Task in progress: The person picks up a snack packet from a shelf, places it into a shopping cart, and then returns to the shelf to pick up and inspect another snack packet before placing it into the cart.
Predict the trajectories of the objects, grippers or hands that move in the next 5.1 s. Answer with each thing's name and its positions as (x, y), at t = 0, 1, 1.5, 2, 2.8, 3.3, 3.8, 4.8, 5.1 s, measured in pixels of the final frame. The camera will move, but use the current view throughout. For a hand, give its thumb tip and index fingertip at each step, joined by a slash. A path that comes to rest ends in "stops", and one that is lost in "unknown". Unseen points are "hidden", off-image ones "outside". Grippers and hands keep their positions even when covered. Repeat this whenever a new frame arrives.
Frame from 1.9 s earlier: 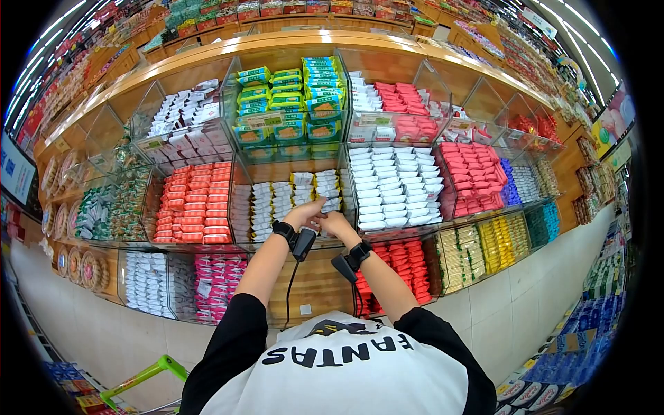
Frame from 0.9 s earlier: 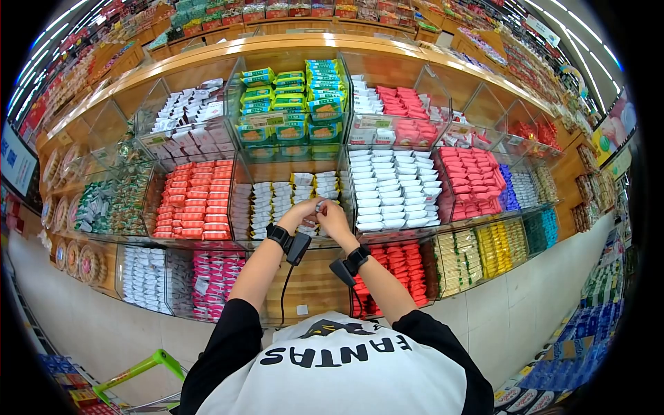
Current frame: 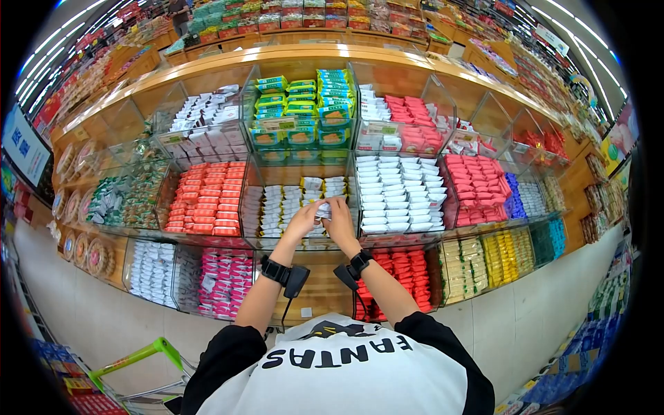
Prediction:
white and yellow snack packet: (324, 211) (298, 230) (285, 263) (272, 293) (289, 348) (289, 370) (264, 385) outside outside
left hand: (318, 202)/(325, 199) (280, 232)/(292, 223) (264, 266)/(277, 254) (266, 308)/(254, 284) (289, 363)/(269, 342) (285, 380)/(266, 365) (261, 396)/(243, 382) outside outside
right hand: (326, 218)/(327, 198) (310, 236)/(302, 219) (299, 265)/(288, 249) (282, 300)/(277, 280) (302, 356)/(288, 334) (303, 376)/(284, 356) (276, 393)/(254, 375) outside outside

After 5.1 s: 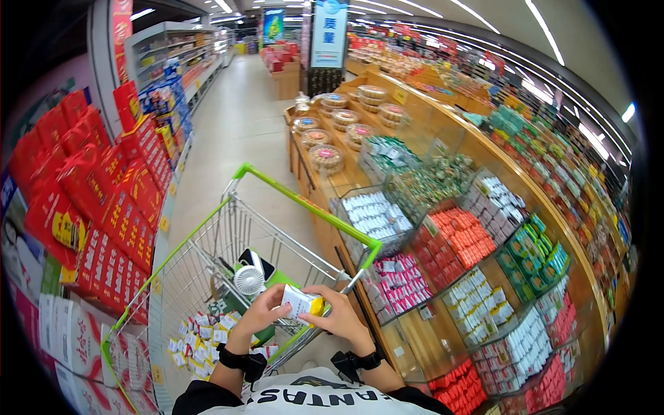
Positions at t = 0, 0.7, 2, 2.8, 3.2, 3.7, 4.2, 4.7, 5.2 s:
white and yellow snack packet: (302, 304) (218, 336) (219, 369) (217, 352) (210, 355) (210, 355) hidden hidden hidden
left hand: (290, 306)/(292, 288) (213, 342)/(204, 330) (214, 376)/(196, 376) (217, 361)/(207, 354) (182, 371)/(176, 364) (196, 368)/(197, 363) (200, 349)/(203, 344) (241, 320)/(244, 313) (273, 307)/(279, 304)
right hand: (302, 314)/(307, 290) (223, 340)/(214, 321) (228, 366)/(223, 358) (226, 353)/(220, 343) (218, 343)/(203, 330) (219, 347)/(213, 345) (216, 343)/(208, 340) (242, 318)/(236, 313) (280, 311)/(275, 302)

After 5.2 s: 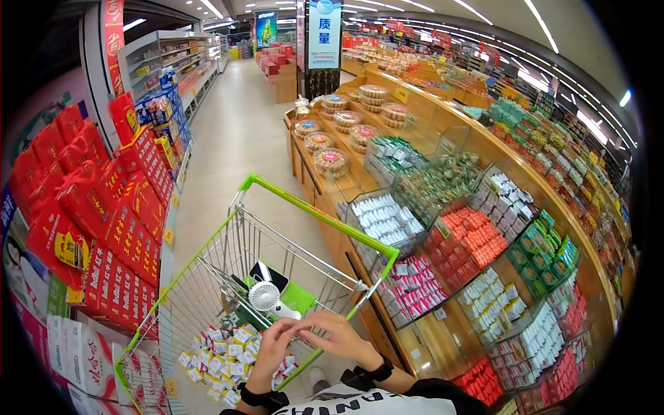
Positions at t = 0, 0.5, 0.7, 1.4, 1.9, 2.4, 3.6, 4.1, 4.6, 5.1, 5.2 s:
left hand: (295, 327)/(301, 323) (332, 331)/(338, 324) (360, 332)/(365, 325) (478, 340)/(476, 328) (510, 333)/(507, 327) (523, 316)/(523, 316) (508, 301)/(511, 296) (507, 303)/(510, 303) (514, 305)/(514, 301) (515, 307)/(513, 306) (515, 308)/(512, 308)
right hand: (305, 332)/(299, 324) (344, 340)/(340, 334) (375, 340)/(372, 334) (484, 340)/(483, 336) (517, 331)/(515, 331) (522, 314)/(522, 313) (514, 308)/(519, 304) (506, 313)/(513, 314) stops

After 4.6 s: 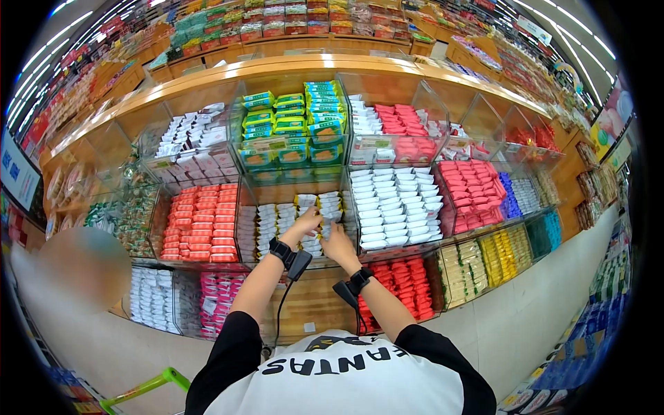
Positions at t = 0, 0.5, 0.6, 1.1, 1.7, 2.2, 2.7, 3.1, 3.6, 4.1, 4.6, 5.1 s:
white and yellow snack packet: hidden hidden hidden hidden (323, 233) (322, 223) (315, 234) (311, 234) (294, 232) (286, 259) (276, 293) (283, 315)
left hand: (322, 216)/(320, 206) (327, 211)/(325, 206) (328, 211)/(327, 207) (329, 209)/(327, 209) (322, 227)/(324, 225) (323, 235)/(321, 202) (311, 241)/(315, 221) (315, 243)/(307, 229) (298, 230)/(286, 232) (287, 257)/(278, 259) (281, 287)/(272, 287) (262, 308)/(271, 302)
right hand: (323, 236)/(333, 221) (323, 238)/(332, 224) (322, 239)/(332, 225) (322, 239)/(333, 224) (324, 240)/(328, 225) (323, 234)/(331, 220) (322, 240)/(322, 225) (321, 240)/(321, 222) (319, 237)/(323, 218) (321, 240)/(321, 222) (290, 306)/(271, 281) (288, 328)/(277, 303)

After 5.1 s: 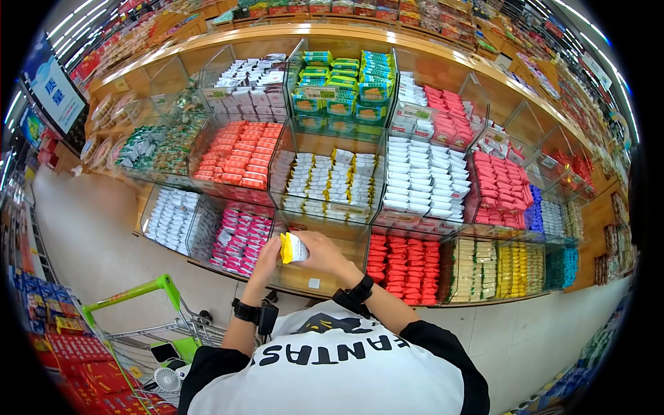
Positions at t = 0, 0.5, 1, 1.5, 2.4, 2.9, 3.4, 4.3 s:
white and yellow snack packet: (293, 248) (292, 267) (290, 304) (274, 313) (206, 386) outside outside outside
left hand: (275, 238)/(285, 235) (277, 257)/(284, 244) (279, 295)/(278, 279) (258, 306)/(263, 291) (219, 373)/(207, 363) (202, 406)/(191, 398) outside outside
right hand: (293, 260)/(291, 232) (291, 276)/(283, 248) (291, 309)/(276, 286) (278, 311)/(261, 294) (223, 373)/(199, 369) (206, 404)/(183, 404) outside outside

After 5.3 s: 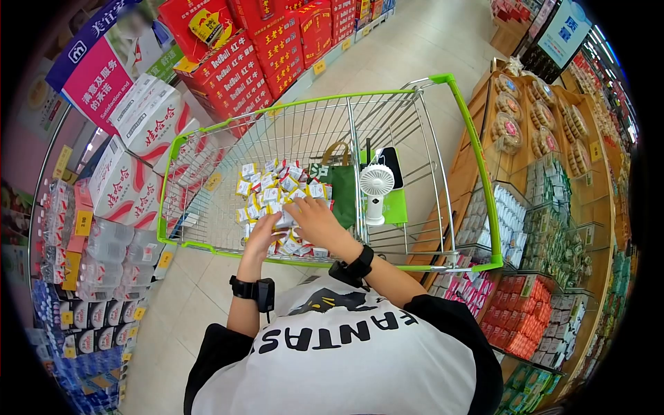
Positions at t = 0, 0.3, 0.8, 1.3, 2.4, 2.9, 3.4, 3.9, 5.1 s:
left hand: (276, 212)/(282, 212) (266, 203)/(262, 200) (276, 202)/(281, 188) (307, 216)/(305, 184) (308, 229)/(304, 180) (276, 249)/(259, 197) (283, 249)/(288, 208) (294, 221)/(301, 196) (330, 212)/(338, 176)
right hand: (298, 228)/(288, 204) (294, 224)/(277, 189) (298, 219)/(283, 181) (320, 219)/(296, 183) (341, 220)/(311, 181) (344, 229)/(324, 185) (357, 269)/(371, 276) (337, 202)/(332, 146) unknown

